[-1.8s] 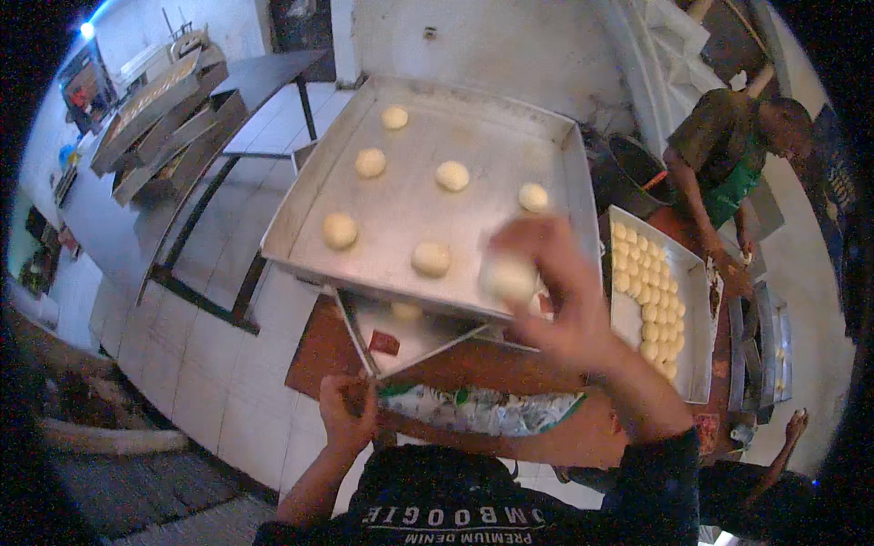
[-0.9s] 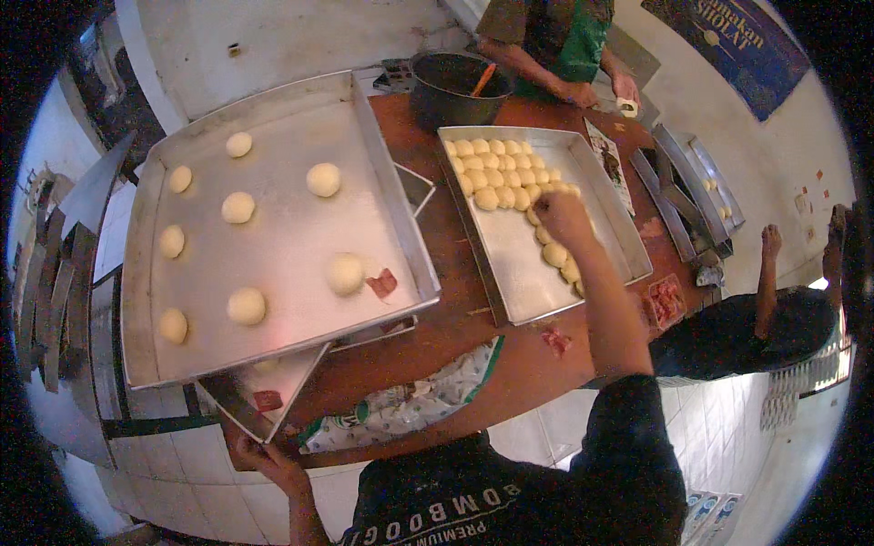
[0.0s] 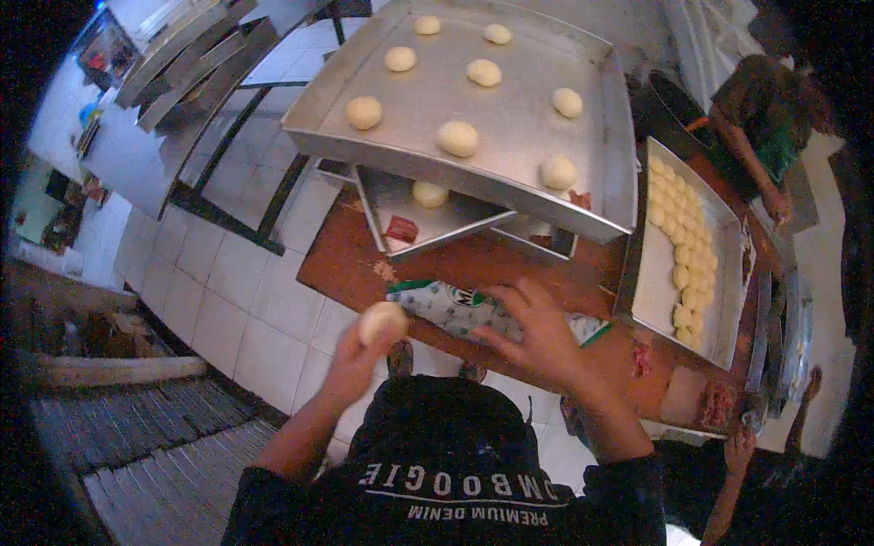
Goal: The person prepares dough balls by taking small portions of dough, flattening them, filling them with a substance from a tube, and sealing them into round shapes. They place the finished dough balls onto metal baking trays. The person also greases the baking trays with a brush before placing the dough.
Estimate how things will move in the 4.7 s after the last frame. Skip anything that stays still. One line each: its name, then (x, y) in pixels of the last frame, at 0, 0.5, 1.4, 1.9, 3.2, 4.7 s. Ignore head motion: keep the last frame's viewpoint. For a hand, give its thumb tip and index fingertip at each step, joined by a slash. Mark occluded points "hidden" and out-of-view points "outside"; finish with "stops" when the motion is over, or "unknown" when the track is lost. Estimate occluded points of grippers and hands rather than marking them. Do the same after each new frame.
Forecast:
round dough ball: (382, 324) (381, 303) (384, 269) (376, 281) (455, 308) (474, 259)
white and green filling bag: (481, 313) (481, 313) (494, 289) (547, 310) stops
left hand: (392, 339)/(395, 318) (406, 313)/(403, 297) (406, 298)/(395, 265) (391, 328)/(380, 276) (441, 280)/(463, 291) (473, 283)/(461, 267)
right hand: (481, 335)/(480, 288) (423, 347)/(420, 332) (453, 295)/(459, 270) (416, 313)/(415, 253) (468, 307)/(469, 295) (470, 323)/(451, 280)

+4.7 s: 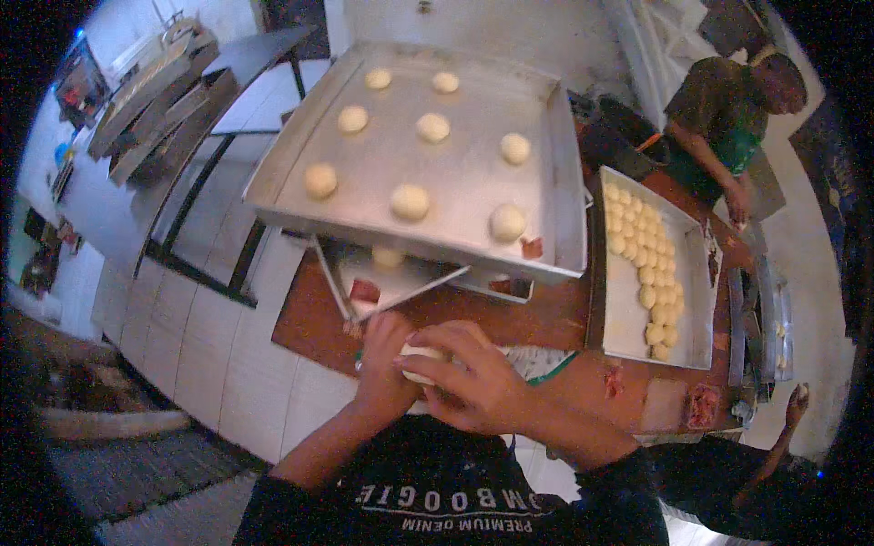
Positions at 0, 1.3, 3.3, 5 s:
round dough ball: (421, 363) (638, 218) stops
left hand: (431, 352)/(417, 340) (335, 282)/(331, 259) (420, 523)/(433, 525) outside
right hand: (429, 398)/(405, 366) (599, 370)/(617, 348) unknown

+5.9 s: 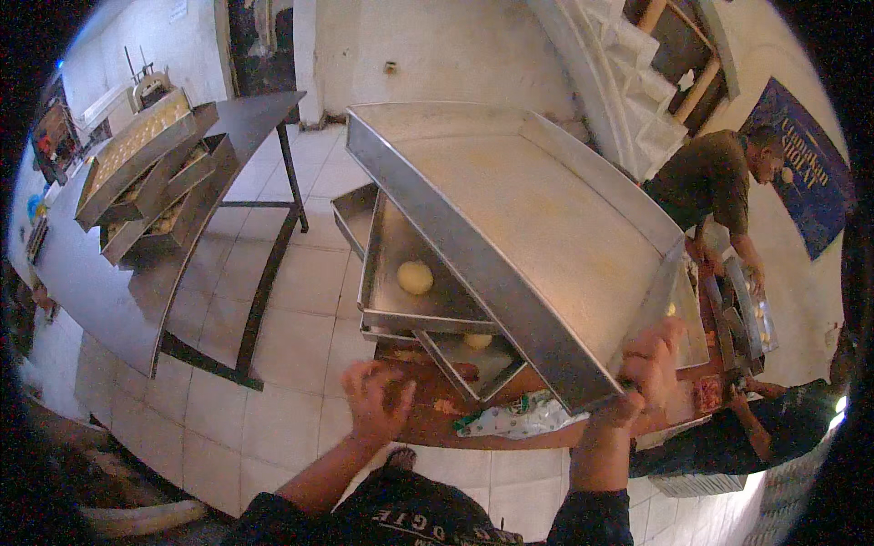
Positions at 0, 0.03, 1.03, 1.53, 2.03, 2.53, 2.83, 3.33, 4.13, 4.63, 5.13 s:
large metal baking tray: (526, 239) (524, 242) (458, 236) (396, 243) (381, 280) (403, 254) (445, 243) (497, 247) (478, 231) (493, 236) (479, 238)
orange-handled pastry brush: hidden hidden (702, 220) (642, 200) (622, 202) (646, 162) (693, 175) (611, 256) (475, 247) (529, 127) (439, 190)
left hand: (412, 386)/(397, 372) (408, 375)/(391, 360) (346, 356)/(301, 336) (362, 415)/(333, 409) (367, 427)/(340, 423) (372, 426)/(349, 422) (331, 405)/(308, 397) (427, 289)/(424, 251) (436, 303)/(426, 272) (460, 312)/(441, 284) (440, 304)/(426, 278)
right hand: (623, 406)/(622, 374) (611, 400)/(613, 370) (670, 290)/(678, 272) (645, 199)/(644, 200) (612, 198)/(614, 197) (646, 154)/(651, 147) (693, 176)/(692, 159) (599, 275)/(603, 268) (496, 239)/(486, 233) (510, 146)/(511, 144) (450, 188)/(441, 185)

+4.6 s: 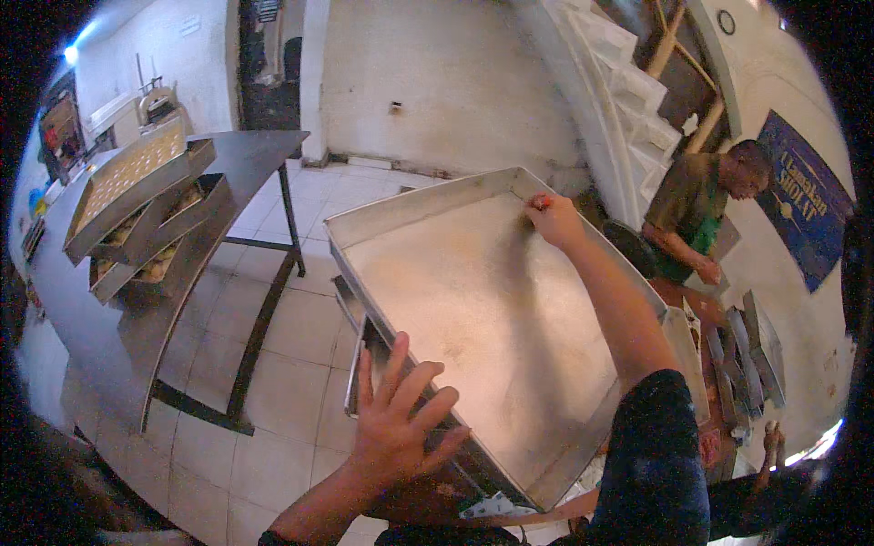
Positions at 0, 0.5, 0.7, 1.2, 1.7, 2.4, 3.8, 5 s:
orange-handled pastry brush: (534, 207) (454, 307) (585, 317) (737, 254) (634, 258) (654, 284) stops
round dough ball: hidden hidden hidden hidden hidden (622, 351) (543, 532) (459, 520)
small red label: hidden hidden hidden hidden hidden hidden (653, 409) (500, 478)
left hand: (467, 429)/(447, 399) (446, 420)/(431, 394) (436, 418)/(431, 395) (362, 435)/(315, 396) (367, 540)/(329, 545) outside (550, 532)/(547, 522) (469, 521)/(457, 508)
right hand: (512, 225)/(513, 222) (454, 294)/(445, 288) (552, 323)/(544, 314) (720, 242)/(720, 228) (614, 252)/(617, 252) (622, 356)/(621, 351) (667, 402)/(663, 397) (550, 489)/(545, 465)

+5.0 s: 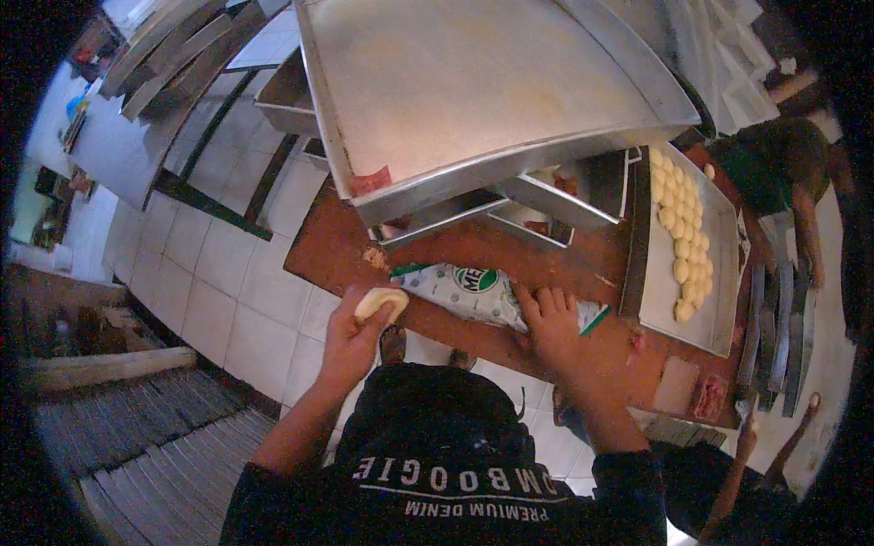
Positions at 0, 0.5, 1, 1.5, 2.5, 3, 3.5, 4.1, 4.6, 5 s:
round dough ball: (381, 304) (412, 338) (394, 280) (377, 280) (503, 328) (504, 340) (504, 336) (485, 363) (433, 326) (416, 83)
left hand: (390, 309)/(386, 288) (382, 319)/(403, 315) (401, 299)/(396, 268) (376, 309)/(369, 266) (517, 326)/(513, 311) (512, 331)/(513, 322) (503, 306)/(511, 310) (476, 331)/(531, 256) (475, 318)/(449, 313) (273, 176)/(266, 147)
right hand: (520, 329)/(520, 286) (453, 324)/(462, 291) (460, 312)/(468, 277) (462, 309)/(464, 270) (520, 328)/(529, 308) (515, 331)/(520, 311) (521, 335)/(519, 312) (520, 365)/(520, 353) (473, 368)/(461, 324) (429, 136)/(385, 32)

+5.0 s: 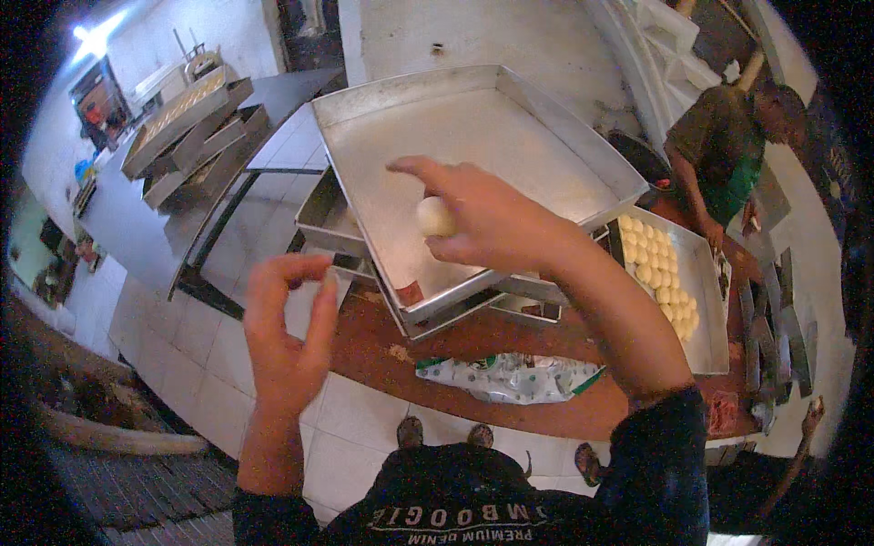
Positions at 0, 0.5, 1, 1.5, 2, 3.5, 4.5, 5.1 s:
round dough ball: (436, 217) (427, 239) stops
round dough ball: hidden hidden (653, 303) (461, 400) (406, 394) (419, 389) (480, 400) (468, 425)
left hand: (344, 283)/(338, 262) (404, 254)/(402, 231) (485, 408)/(482, 367) (469, 414)/(459, 380) (418, 399)/(410, 384) (429, 417)/(407, 369) (468, 365)/(489, 369) (455, 344)/(516, 344)
right hand: (446, 253)/(410, 177) (685, 218)/(687, 204) (652, 308)/(656, 303) (515, 387)/(512, 365) (439, 424)/(432, 412) (439, 406)/(431, 363) (497, 393)/(495, 382) (481, 443)/(480, 432)

